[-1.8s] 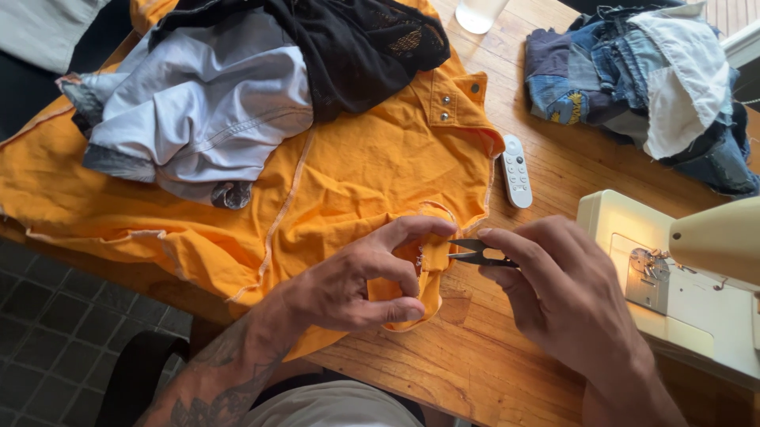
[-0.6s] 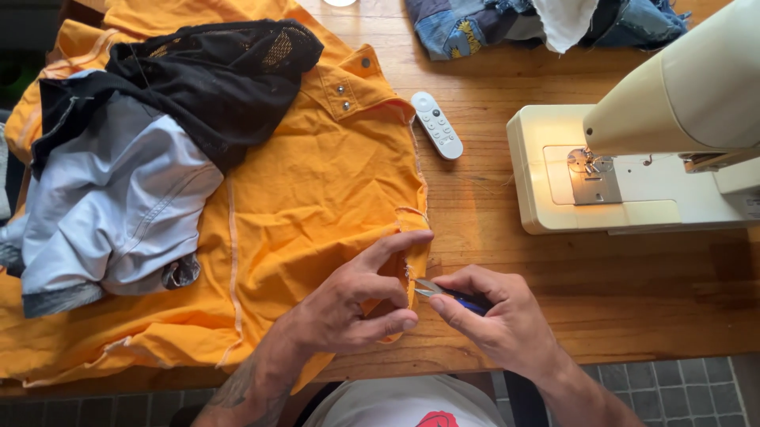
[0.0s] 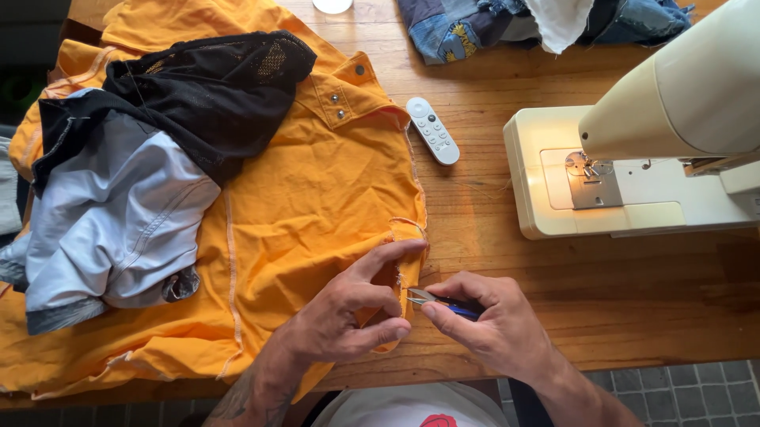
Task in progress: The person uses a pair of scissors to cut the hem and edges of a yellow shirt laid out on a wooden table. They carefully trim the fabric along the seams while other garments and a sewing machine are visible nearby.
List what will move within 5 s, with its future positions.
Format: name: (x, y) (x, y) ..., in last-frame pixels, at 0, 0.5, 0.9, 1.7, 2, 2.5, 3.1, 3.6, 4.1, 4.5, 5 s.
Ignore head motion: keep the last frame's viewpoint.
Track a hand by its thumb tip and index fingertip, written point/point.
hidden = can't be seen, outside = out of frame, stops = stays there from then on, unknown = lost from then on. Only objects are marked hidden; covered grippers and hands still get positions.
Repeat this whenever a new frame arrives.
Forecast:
small blue-handled thread snips: (444, 304) (439, 308) (442, 311) (441, 312) (441, 315) (445, 309) (442, 296) (357, 154) (325, 98) (325, 139) (328, 136)
yellow shirt: (252, 225) (252, 222) (254, 222) (255, 219) (254, 221) (253, 224) (243, 226) (179, 213) (195, 200) (219, 201) (221, 200)
left hand: (409, 328)/(396, 332) (415, 332)/(396, 332) (415, 339)/(395, 337) (417, 339)/(405, 335) (416, 338)/(404, 334) (411, 339)/(392, 337) (392, 332)/(378, 330) (298, 236)/(293, 243) (298, 161)/(292, 173) (292, 150)/(286, 177) (298, 175)/(295, 185)
right hand: (426, 310)/(425, 300) (420, 311)/(417, 306) (424, 314)/(422, 316) (423, 319)/(426, 318) (423, 319)/(423, 321) (425, 312)/(427, 312) (424, 302)/(421, 301) (327, 180)/(324, 161) (297, 115)/(301, 121) (303, 147)/(308, 151) (309, 141)/(319, 154)

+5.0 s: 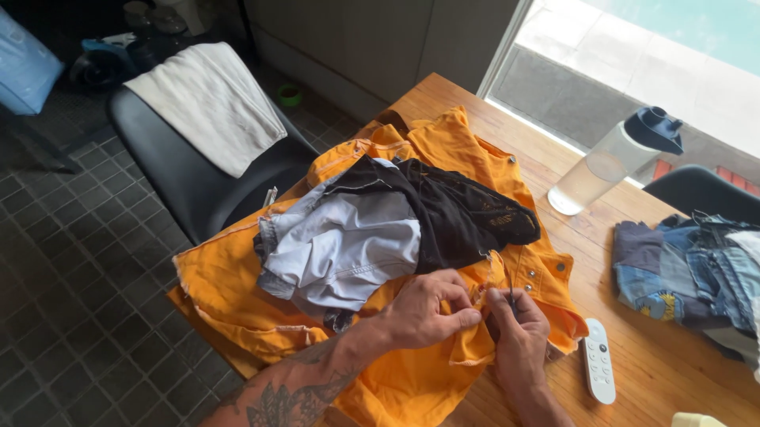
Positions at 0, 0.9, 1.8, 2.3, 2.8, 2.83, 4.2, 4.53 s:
small blue-handled thread snips: (512, 299) (511, 300) (494, 294) (498, 296) (498, 298) (498, 298) (502, 316) (499, 318)
left hand: (480, 316)/(469, 319) (476, 330)/(466, 331) (465, 300)/(454, 302) (465, 302)/(450, 304) (466, 306)/(452, 309) (466, 306)/(452, 309) (470, 309)/(463, 309) (473, 313)/(465, 312)
right hand: (494, 291)/(494, 305) (494, 299)/(495, 313) (488, 304)/(490, 277) (495, 306)/(489, 277) (499, 309)/(485, 278) (497, 309)/(484, 278) (487, 319)/(492, 304) (483, 317)/(490, 313)

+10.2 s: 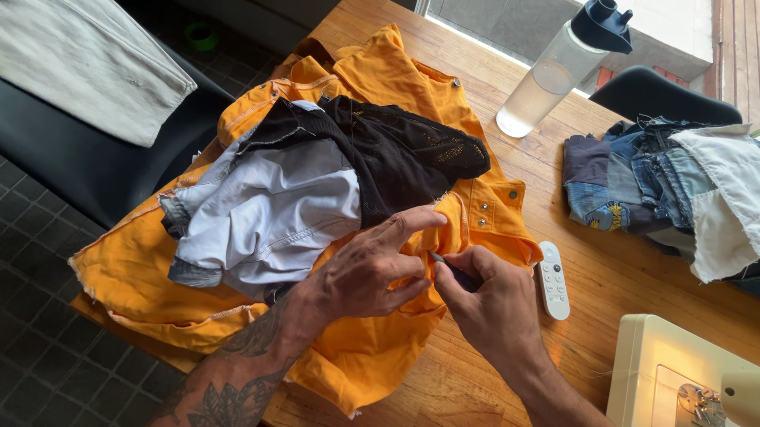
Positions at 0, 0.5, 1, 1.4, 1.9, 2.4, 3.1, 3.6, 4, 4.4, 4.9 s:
small blue-handled thread snips: (456, 270) (455, 272) (454, 274) (456, 274) (515, 264) outside outside outside outside outside outside
yellow shirt: (347, 243) (346, 245) (347, 243) (347, 243) (355, 254) (375, 285) (380, 305) (375, 287) (372, 287) (385, 313) (384, 299)
left hand: (432, 275)/(418, 275) (434, 278)/(418, 277) (435, 277)/(418, 279) (436, 279)/(414, 281) (452, 300)/(439, 298) outside outside outside outside outside outside
right hand: (437, 268)/(446, 278) (437, 271)/(445, 277) (435, 272)/(439, 271) (438, 274)/(449, 275) (473, 257)/(514, 287) outside outside outside outside outside outside

